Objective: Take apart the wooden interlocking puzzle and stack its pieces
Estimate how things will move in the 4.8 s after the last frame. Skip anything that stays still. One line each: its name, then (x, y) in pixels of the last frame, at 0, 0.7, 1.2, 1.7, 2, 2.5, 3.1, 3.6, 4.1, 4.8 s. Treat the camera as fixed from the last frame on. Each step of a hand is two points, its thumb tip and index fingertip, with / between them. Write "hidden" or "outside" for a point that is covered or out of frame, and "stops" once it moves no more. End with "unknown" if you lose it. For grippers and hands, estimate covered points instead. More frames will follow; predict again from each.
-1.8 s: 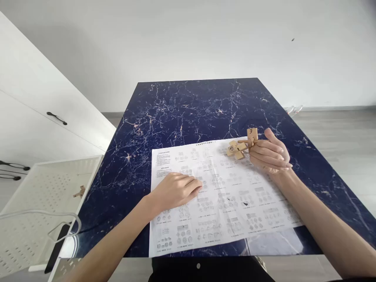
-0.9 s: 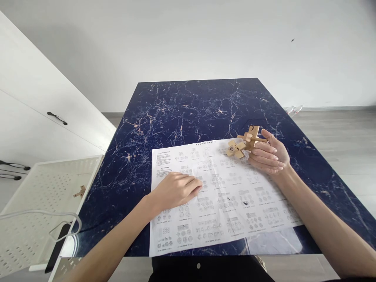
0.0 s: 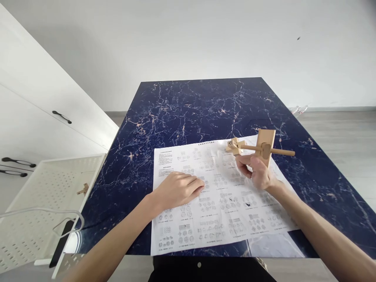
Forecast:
wooden cross puzzle of flat slats: (264, 149) (219, 186) (206, 182) (205, 178) (203, 175) (209, 174) (184, 153) (200, 171) (203, 175) (198, 173)
flat slotted wooden piece: hidden (229, 179) (213, 174) (210, 170) (209, 168) (215, 166) (210, 173) (211, 183) stops
left hand: (202, 186)/(201, 187) (210, 215)/(216, 164) (210, 211)/(213, 163) (207, 209)/(208, 160) (207, 204)/(207, 161) (214, 194)/(208, 158) (192, 164)/(181, 144) (210, 191)/(197, 153) (211, 202)/(199, 153) (203, 168)/(202, 174)

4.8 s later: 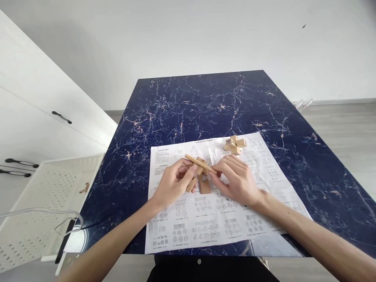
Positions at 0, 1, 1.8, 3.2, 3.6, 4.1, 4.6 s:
wooden cross puzzle of flat slats: (195, 172) (197, 175) (197, 173) (191, 180) (199, 183) (172, 157) (150, 157)
flat slotted wooden piece: (204, 183) (204, 183) (204, 183) (204, 183) (205, 183) (173, 156) (152, 156)
left hand: (199, 167)/(199, 173) (203, 170)/(204, 173) (200, 168)/(200, 175) (193, 171)/(192, 167) (212, 199)/(212, 174) (180, 158)/(176, 151) (184, 163)/(185, 158)
right hand: (211, 172)/(213, 177) (211, 171)/(205, 168) (212, 169)/(207, 170) (211, 164)/(215, 167) (212, 168)/(205, 162) (212, 169)/(207, 163) (215, 164)/(212, 155)

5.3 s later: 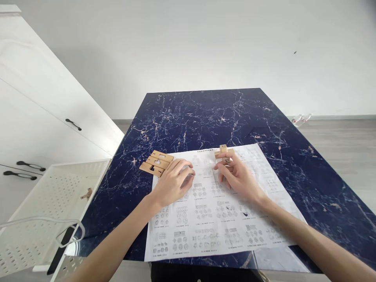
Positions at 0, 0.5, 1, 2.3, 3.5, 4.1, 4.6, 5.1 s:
wooden burr puzzle of chunky blocks: (224, 156) (202, 184) (198, 181) (200, 188) (202, 195) (204, 179) (198, 176) (204, 183)
left hand: (192, 176)/(194, 177) (209, 206)/(210, 170) (208, 196)/(207, 172) (196, 182)/(212, 182) (200, 177)/(202, 211) (193, 166)/(204, 174) (191, 166)/(200, 164) (199, 177)/(204, 168)
right hand: (218, 165)/(218, 160) (209, 202)/(209, 204) (208, 188)/(205, 181) (208, 194)/(206, 190) (202, 214)/(198, 177) (207, 191)/(212, 166) (202, 194)/(203, 166) (204, 198)/(200, 169)

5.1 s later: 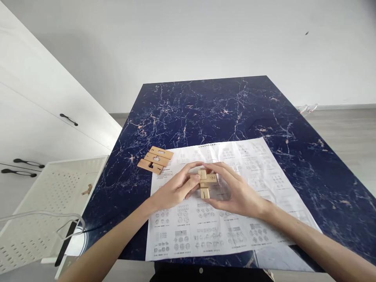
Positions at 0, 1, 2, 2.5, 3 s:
wooden burr puzzle of chunky blocks: (206, 183) (203, 176) (170, 161) (167, 166) (167, 166)
left hand: (200, 176)/(205, 165) (196, 180)/(194, 165) (183, 165)/(191, 164) (196, 190)/(196, 200) (192, 191)/(191, 202)
right hand: (206, 197)/(202, 168) (213, 182)/(208, 162) (212, 182)/(204, 170) (213, 181)/(206, 184) (211, 183)/(204, 186)

